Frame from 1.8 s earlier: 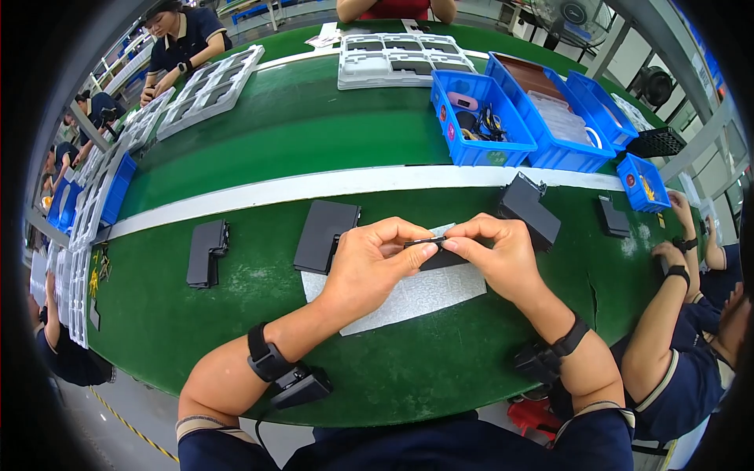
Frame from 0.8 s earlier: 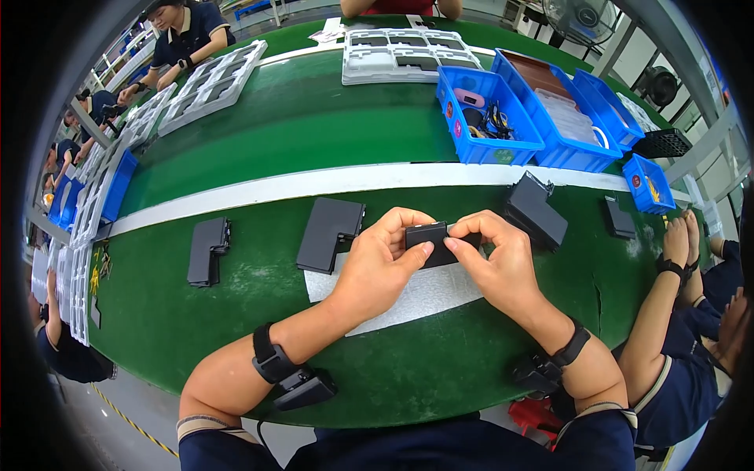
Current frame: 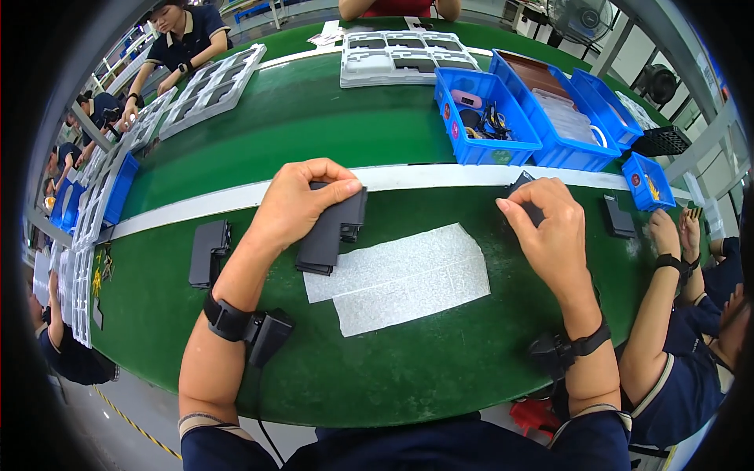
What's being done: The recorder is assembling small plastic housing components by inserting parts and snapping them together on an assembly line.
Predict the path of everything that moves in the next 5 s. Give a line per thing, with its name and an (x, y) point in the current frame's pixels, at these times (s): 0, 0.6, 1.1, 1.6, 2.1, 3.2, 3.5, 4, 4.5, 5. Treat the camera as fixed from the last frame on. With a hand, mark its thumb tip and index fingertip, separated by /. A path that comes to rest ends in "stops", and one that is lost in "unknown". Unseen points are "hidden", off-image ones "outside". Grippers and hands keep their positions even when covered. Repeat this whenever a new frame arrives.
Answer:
black L-shaped flat housing: (527, 198) (530, 202) (449, 233) (446, 253) (447, 253) (451, 258) (439, 255) (434, 253) (435, 250) (382, 246)
left hand: (358, 184)/(354, 187) (357, 215)/(348, 205) (428, 231)/(420, 211) (433, 244)/(433, 235) (427, 233)/(434, 230) (434, 240)/(434, 241) (434, 241)/(433, 239) (431, 240)/(427, 237) (432, 248)/(432, 231) (397, 210)/(396, 197)
right hand: (504, 203)/(519, 206) (526, 227)/(546, 205) (463, 264)/(470, 243) (458, 239)/(464, 228) (472, 235)/(464, 230) (458, 249)/(455, 239) (449, 243)/(449, 232) (453, 245)/(447, 231) (450, 243)/(456, 240) (493, 222)/(511, 213)

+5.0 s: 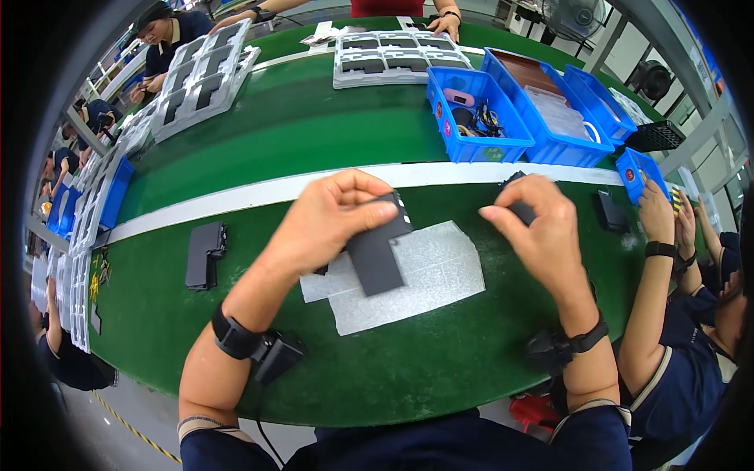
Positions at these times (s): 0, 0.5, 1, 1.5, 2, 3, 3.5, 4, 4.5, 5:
black L-shaped flat housing: (376, 245) (322, 231) (322, 230) (322, 230) (322, 230) (322, 230) (322, 230) (322, 230) (322, 230) hidden
black L-shaped flat housing: (520, 200) (522, 200) (470, 209) (442, 251) (440, 251) (440, 257) (434, 252) (428, 251) (424, 246) (332, 229)
left hand: (391, 209)/(390, 196) (345, 190)/(340, 195) (427, 232)/(418, 200) (426, 235)/(429, 227) (419, 227)/(427, 230) (430, 245)/(431, 241) (431, 242)/(429, 236) (430, 240)/(426, 235) (428, 240)/(427, 227) (360, 193)/(354, 179)
right hand: (487, 219)/(505, 210) (523, 225)/(543, 208) (483, 243)/(495, 225) (454, 233)/(464, 224) (467, 235)/(455, 228) (452, 247)/(455, 243) (446, 240)/(445, 228) (446, 242)/(440, 228) (448, 240)/(450, 234) (441, 242)/(438, 223)

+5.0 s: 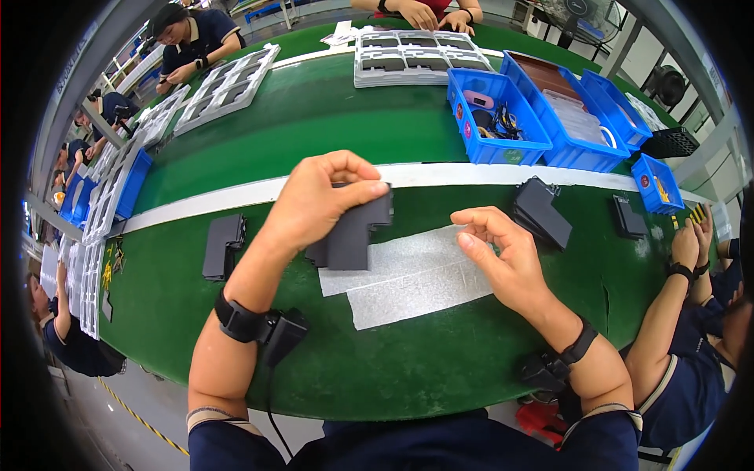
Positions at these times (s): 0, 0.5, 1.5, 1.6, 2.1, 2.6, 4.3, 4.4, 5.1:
stack of black L-shaped housings: (330, 239) (352, 226) (273, 232) (263, 237) (253, 241) (250, 250) stops
black L-shaped flat housing: (543, 211) (543, 211) (543, 211) (543, 211) (538, 201) (536, 203) (460, 261) stops
left hand: (381, 190)/(375, 177) (363, 254)/(365, 184) (302, 233)/(299, 207) (293, 234)/(290, 210) (289, 245)/(280, 210) (449, 256)/(446, 225) (447, 241)/(450, 245) (449, 241)/(451, 248) (455, 241)/(451, 245)
right hand: (460, 240)/(457, 222) (459, 242)/(457, 231) (461, 244)/(457, 235) (463, 243)/(460, 235) (532, 215)/(547, 204) (538, 231)/(551, 211) (476, 248)/(479, 246) (476, 249)/(479, 247) (469, 246)/(463, 237)

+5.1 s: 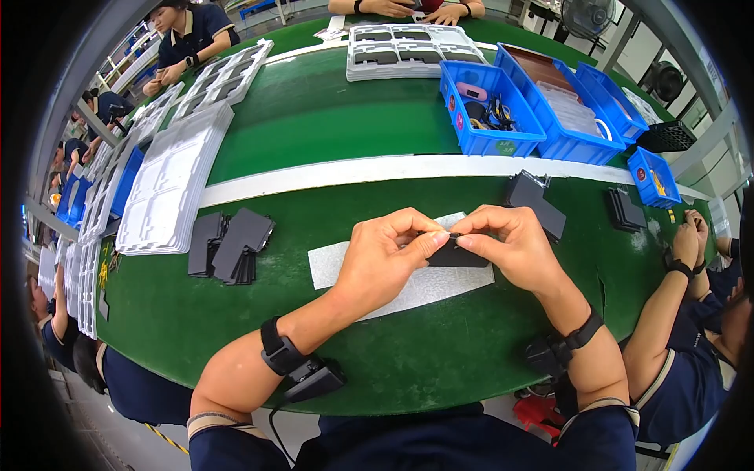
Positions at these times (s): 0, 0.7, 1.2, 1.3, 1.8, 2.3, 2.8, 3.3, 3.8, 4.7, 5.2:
black L-shaped flat housing: (454, 252) (439, 244) (437, 237) (436, 239) (400, 256) (394, 253) (403, 255) (367, 228) (357, 227) stops
black L-shaped flat housing: (536, 204) (536, 204) (536, 204) (536, 204) (536, 204) (536, 204) (536, 204) (536, 204) (536, 204) (515, 198) (455, 241)
left hand: (445, 233)/(442, 237) (439, 232)/(433, 231) (437, 234)/(437, 219) (438, 232)/(438, 219) (418, 216)/(414, 214) (281, 224)/(277, 210) (409, 283)/(413, 228) (361, 264)/(400, 201) (460, 266)/(466, 234) (456, 265)/(462, 237) (440, 231)/(439, 217)
right hand: (460, 239)/(454, 229) (454, 236)/(450, 222) (454, 231)/(459, 226) (454, 230)/(459, 227) (460, 217)/(457, 221) (460, 217)/(460, 214) (510, 176)/(513, 178) (521, 222)/(538, 197) (525, 234)/(520, 171) (520, 225)/(527, 199) (475, 230)/(487, 219)

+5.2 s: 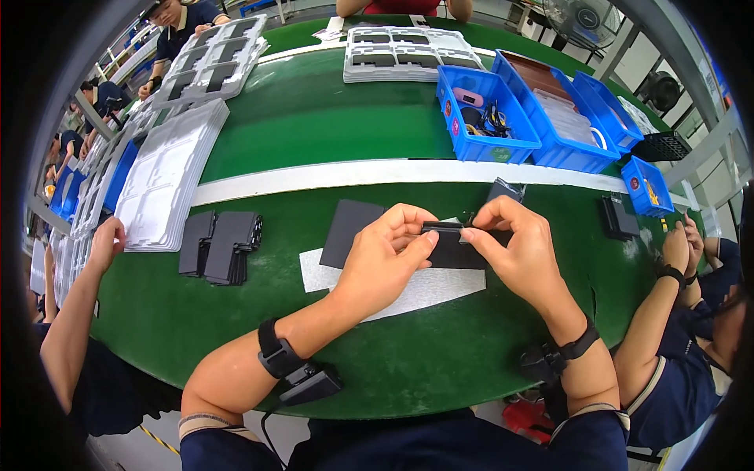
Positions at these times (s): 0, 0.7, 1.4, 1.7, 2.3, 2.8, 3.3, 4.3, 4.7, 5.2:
black L-shaped flat housing: (449, 246) (452, 250) (448, 253) (449, 255) (438, 248) (433, 247) (354, 227) (324, 225) stops
black L-shaped flat housing: (507, 195) (507, 195) (507, 195) (507, 195) (507, 195) (507, 195) (507, 195) (507, 195) (496, 208) (506, 204)
left hand: (433, 236)/(432, 222) (428, 229)/(433, 229) (440, 234)/(438, 240) (439, 242)/(437, 239) (437, 237)/(432, 234) (437, 241)/(436, 225) (383, 194)/(376, 194) (381, 217)/(384, 189) (431, 239)/(428, 209) (428, 239)/(430, 212)
right hand: (469, 236)/(481, 225) (473, 232)/(469, 222) (465, 237)/(468, 239) (455, 247)/(449, 234) (453, 242)/(450, 231) (456, 238)/(458, 234) (468, 225)/(471, 213) (508, 237)/(520, 216) (499, 237)/(512, 215) (509, 232)/(522, 218)

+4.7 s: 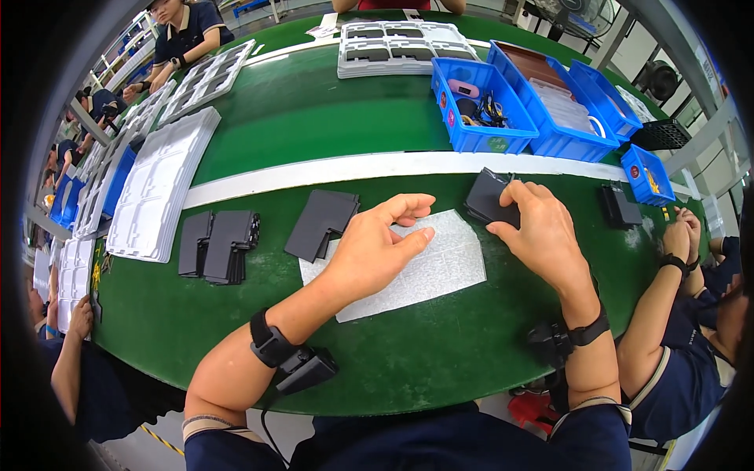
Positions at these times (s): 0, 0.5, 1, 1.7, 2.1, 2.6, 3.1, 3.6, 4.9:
black L-shaped flat housing: (494, 198) (504, 194) (505, 192) (461, 225) (444, 238) (449, 241) (461, 243) (451, 247) (431, 240)
left hand: (429, 232)/(425, 201) (426, 232)/(428, 205) (425, 230)/(427, 207) (436, 234)/(436, 195) (438, 231)/(438, 218) (429, 226)/(433, 222) (430, 228)/(436, 221) (441, 237)/(442, 235) (435, 229)/(431, 223)
right hand: (498, 228)/(511, 205) (508, 223)/(522, 209) (511, 224)/(525, 208) (486, 236)/(486, 240) (467, 228)/(476, 219) (470, 226)/(462, 225) (465, 228)/(466, 223) (463, 234)/(467, 234) (449, 235)/(448, 223)

